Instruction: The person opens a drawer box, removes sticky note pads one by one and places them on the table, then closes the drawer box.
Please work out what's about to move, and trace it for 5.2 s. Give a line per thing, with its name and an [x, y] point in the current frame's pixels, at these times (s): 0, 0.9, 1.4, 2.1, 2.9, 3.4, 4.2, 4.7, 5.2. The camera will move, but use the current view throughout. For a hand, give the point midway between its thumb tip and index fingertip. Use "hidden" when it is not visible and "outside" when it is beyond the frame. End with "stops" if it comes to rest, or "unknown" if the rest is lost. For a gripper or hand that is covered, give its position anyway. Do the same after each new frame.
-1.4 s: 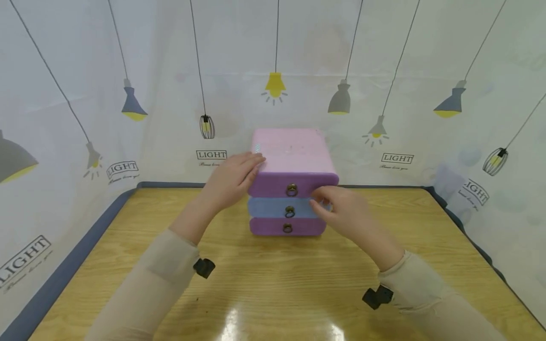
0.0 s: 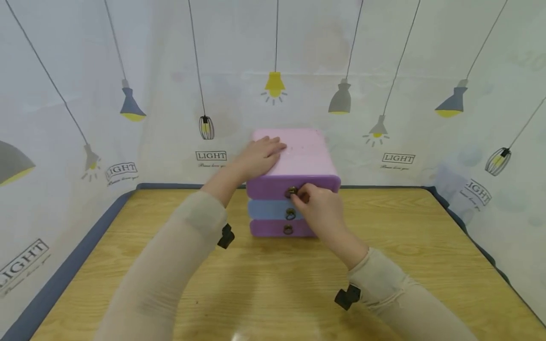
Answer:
purple drawer with ring pull: [293, 187] [292, 187] [292, 187] [292, 187] [294, 190] [294, 197] [296, 215] stops
right hand: [295, 196] [296, 193] [296, 195] [291, 201] [291, 207] [293, 214] [295, 233] stops

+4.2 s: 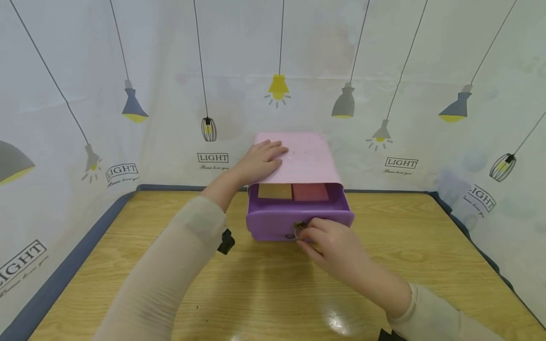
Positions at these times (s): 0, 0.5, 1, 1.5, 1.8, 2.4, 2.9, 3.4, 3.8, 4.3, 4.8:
pink sticky note pad: [310, 192] [310, 192] [310, 192] [310, 192] [310, 192] [310, 192] [310, 192] [310, 192] [310, 192] [301, 194] [299, 196]
right hand: [298, 237] [299, 239] [297, 239] [297, 241] [295, 242] [299, 243] [316, 215] [314, 200] [307, 203] [307, 208] [306, 201]

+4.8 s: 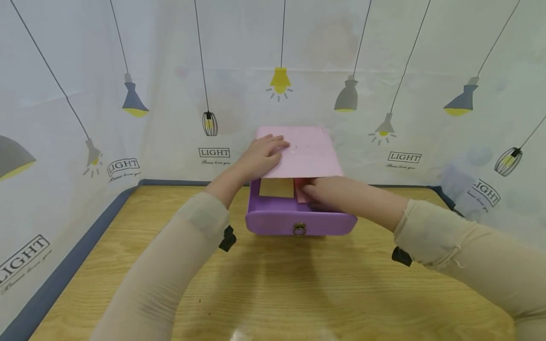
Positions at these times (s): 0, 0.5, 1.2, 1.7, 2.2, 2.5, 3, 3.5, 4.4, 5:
pink sticky note pad: [301, 191] [305, 193] [305, 189] [305, 185] [306, 192] [310, 186] [339, 180] [370, 179] [369, 231] [364, 229]
right hand: [308, 196] [317, 198] [316, 198] [317, 192] [318, 189] [330, 183] [359, 173] [375, 173] [359, 219] [352, 213]

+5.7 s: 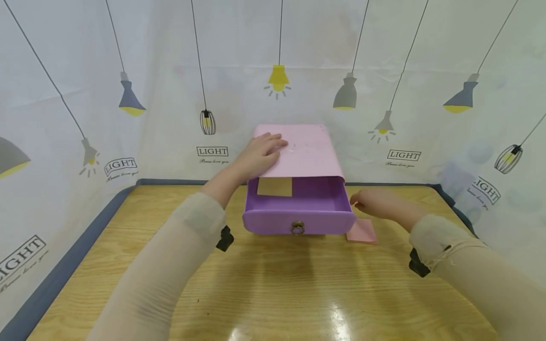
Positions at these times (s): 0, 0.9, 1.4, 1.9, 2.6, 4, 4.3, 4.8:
right hand: [351, 205] [347, 177] [321, 184] [301, 198] [303, 222] [292, 206] stops

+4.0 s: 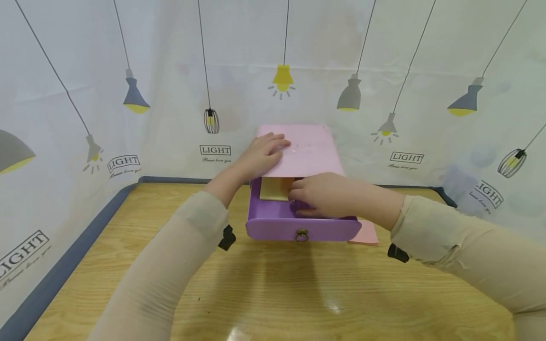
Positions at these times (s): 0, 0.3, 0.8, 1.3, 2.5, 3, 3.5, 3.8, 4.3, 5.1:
yellow sticky note pad: [276, 189] [277, 189] [278, 190] [278, 190] [281, 188] [303, 193] [329, 186] [362, 173] [387, 191] [389, 208]
right hand: [295, 206] [294, 205] [295, 205] [296, 199] [305, 193] [315, 180] [343, 176] [380, 172] [402, 190] [398, 206]

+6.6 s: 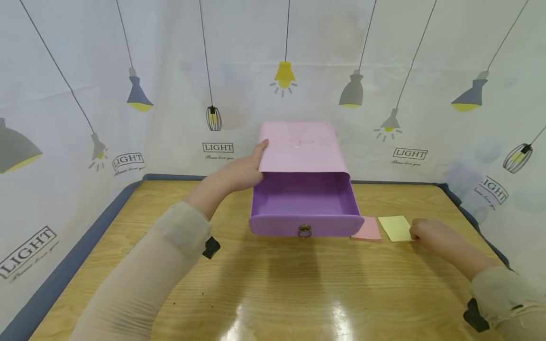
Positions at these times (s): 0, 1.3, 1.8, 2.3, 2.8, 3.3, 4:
purple drawer with ring pull: [306, 219] [306, 219] [307, 219] [307, 211] [303, 191] [303, 186] [301, 181]
yellow sticky note pad: [397, 228] hidden hidden hidden hidden [391, 238] hidden
right hand: [410, 238] [351, 229] [348, 225] [348, 209] [340, 184] [338, 181] [337, 178]

